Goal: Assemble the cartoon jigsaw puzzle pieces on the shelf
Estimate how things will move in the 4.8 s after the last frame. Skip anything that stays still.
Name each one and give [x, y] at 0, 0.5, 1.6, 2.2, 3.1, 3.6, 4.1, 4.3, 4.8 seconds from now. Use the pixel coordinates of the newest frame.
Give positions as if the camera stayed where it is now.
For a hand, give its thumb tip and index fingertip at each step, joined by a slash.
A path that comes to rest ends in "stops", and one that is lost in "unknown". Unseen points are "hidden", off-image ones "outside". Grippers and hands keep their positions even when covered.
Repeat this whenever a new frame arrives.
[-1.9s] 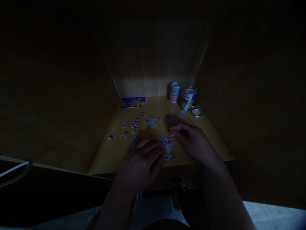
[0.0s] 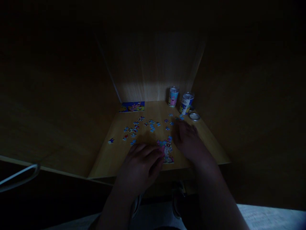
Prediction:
small light blue jigsaw piece: [181, 118] hidden [172, 132] [173, 132] [168, 135] [167, 136] [169, 137] [169, 136] [169, 139]
right hand: [176, 133]/[175, 122] [182, 129]/[178, 125] [171, 133]/[172, 134] [171, 132]/[173, 133] [169, 136]/[169, 137] [168, 138]/[170, 137] [168, 138]/[170, 137] [170, 136]/[170, 138] [169, 139]/[171, 142]

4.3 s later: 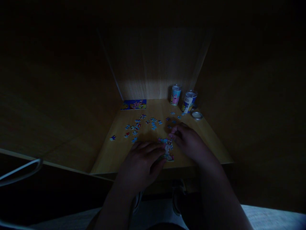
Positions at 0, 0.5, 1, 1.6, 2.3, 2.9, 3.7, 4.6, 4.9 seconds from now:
small light blue jigsaw piece: [170, 134] [171, 137] [170, 135] [170, 133] [177, 125] [177, 125] [173, 130] stops
right hand: [171, 134]/[172, 136] [171, 137]/[172, 140] [171, 136]/[171, 138] [172, 134]/[171, 135] [175, 129]/[174, 125] [176, 128]/[174, 125] [173, 131]/[168, 132] stops

